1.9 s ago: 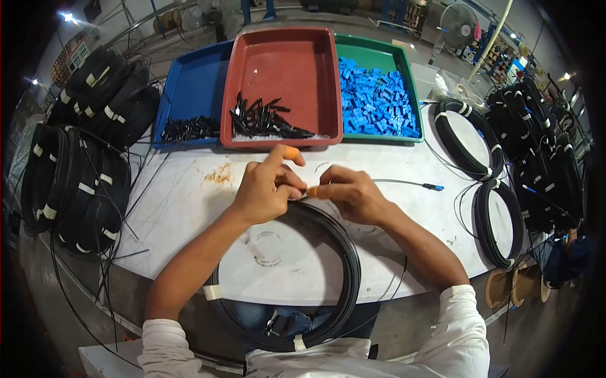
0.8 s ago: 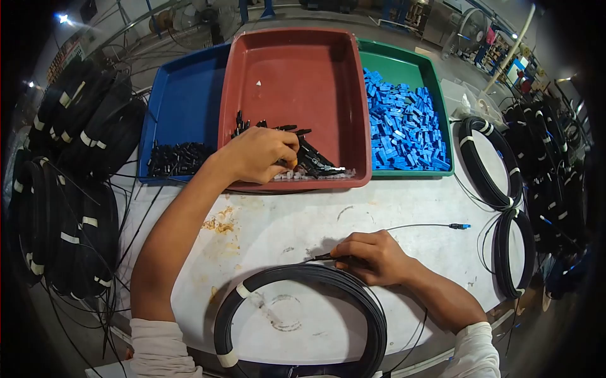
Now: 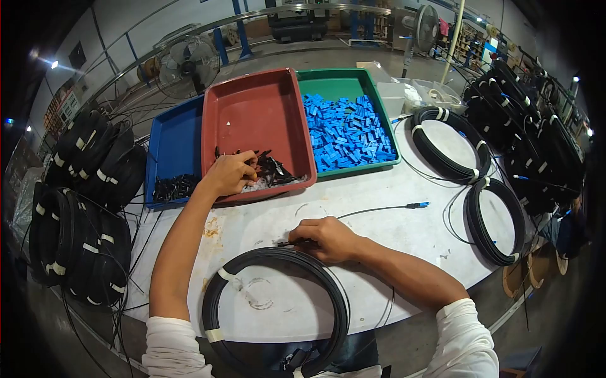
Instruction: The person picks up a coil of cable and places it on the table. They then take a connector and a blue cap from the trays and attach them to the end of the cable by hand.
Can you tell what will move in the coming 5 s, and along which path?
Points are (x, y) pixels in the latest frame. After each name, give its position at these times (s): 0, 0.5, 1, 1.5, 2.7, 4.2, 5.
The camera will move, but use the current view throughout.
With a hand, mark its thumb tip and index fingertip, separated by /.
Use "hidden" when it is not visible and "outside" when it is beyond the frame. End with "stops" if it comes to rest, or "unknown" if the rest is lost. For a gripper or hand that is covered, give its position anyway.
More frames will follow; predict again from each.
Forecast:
black cable end with connector: (287, 243) (288, 244) (287, 243) (286, 243) (286, 233) (276, 211) (280, 218)
small clear dust cap: hidden hidden hidden hidden (239, 167) (265, 210) (265, 216)
left hand: (251, 185)/(254, 178) (251, 185)/(262, 184) (251, 180)/(255, 176) (248, 182)/(259, 180) (246, 157)/(245, 157) (261, 215)/(259, 212) (262, 218)/(260, 215)
right hand: (300, 248)/(293, 239) (299, 250)/(293, 239) (300, 251)/(293, 241) (299, 248)/(290, 239) (295, 242)/(291, 233) (295, 222)/(286, 211) (292, 224)/(286, 214)

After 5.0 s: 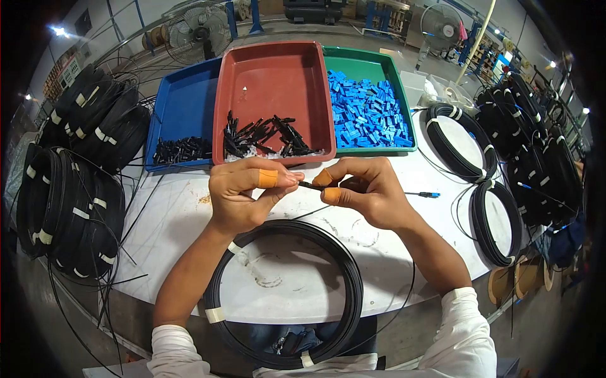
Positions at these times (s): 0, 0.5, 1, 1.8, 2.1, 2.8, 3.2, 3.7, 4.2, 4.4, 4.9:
black cable end with connector: (312, 186) (310, 181) (306, 182) (299, 215) (298, 213) (304, 211) (302, 214) (297, 207) (300, 189) (302, 192) (296, 198)
blue connector cap: hidden hidden hidden hidden hidden hidden hidden (270, 162) (257, 186) (254, 185) (266, 181)
small clear dust cap: (296, 182) (300, 181) (294, 181) hidden hidden hidden hidden hidden (287, 187) (289, 190) (285, 194)
left hand: (290, 184)/(292, 180) (295, 189)/(289, 181) (291, 182)/(289, 160) (326, 157)/(331, 142) (361, 119)/(364, 115) (374, 90)/(377, 88) (378, 75)/(379, 69) (284, 168)/(276, 160) (266, 192)/(255, 183) (262, 189)/(245, 183) (260, 184)/(260, 174)
right hand: (324, 194)/(317, 183) (332, 192)/(327, 185) (327, 190)/(327, 192) (309, 224)/(305, 213) (313, 226)/(306, 212) (315, 222)/(310, 211) (311, 224)/(304, 211) (307, 216)/(305, 206) (311, 195)/(308, 185) (313, 200)/(308, 188) (311, 208)/(303, 196)

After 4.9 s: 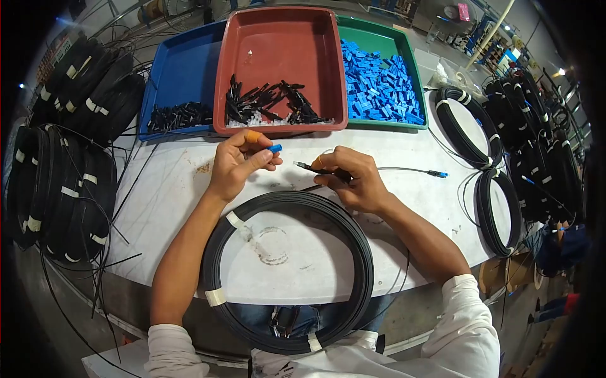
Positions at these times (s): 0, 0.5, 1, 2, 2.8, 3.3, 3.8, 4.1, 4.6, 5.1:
black cable end with connector: (307, 167) (305, 162) (296, 171) (298, 164) (302, 164) (315, 165) (312, 172) (311, 178) (312, 167) (294, 182)
blue connector cap: (275, 148) (277, 144) (281, 153) (271, 161) (273, 166) (274, 158) (284, 171) (288, 176) (287, 169) (271, 181)
left hand: (268, 151)/(268, 141) (275, 156)/(279, 141) (278, 157)/(277, 139) (270, 163)/(272, 153) (273, 166)/(276, 159) (275, 166)/(267, 143) (284, 177)/(265, 134) (286, 181)/(276, 143) (288, 179)/(267, 142) (277, 178)/(257, 165)
right hand: (323, 180)/(316, 166) (321, 176)/(312, 160) (319, 185)/(306, 172) (318, 182)/(302, 162) (320, 178)/(311, 164) (333, 175)/(334, 137) (328, 182)/(327, 140) (321, 190)/(319, 147) (321, 174)/(322, 146) (301, 190)/(313, 178)

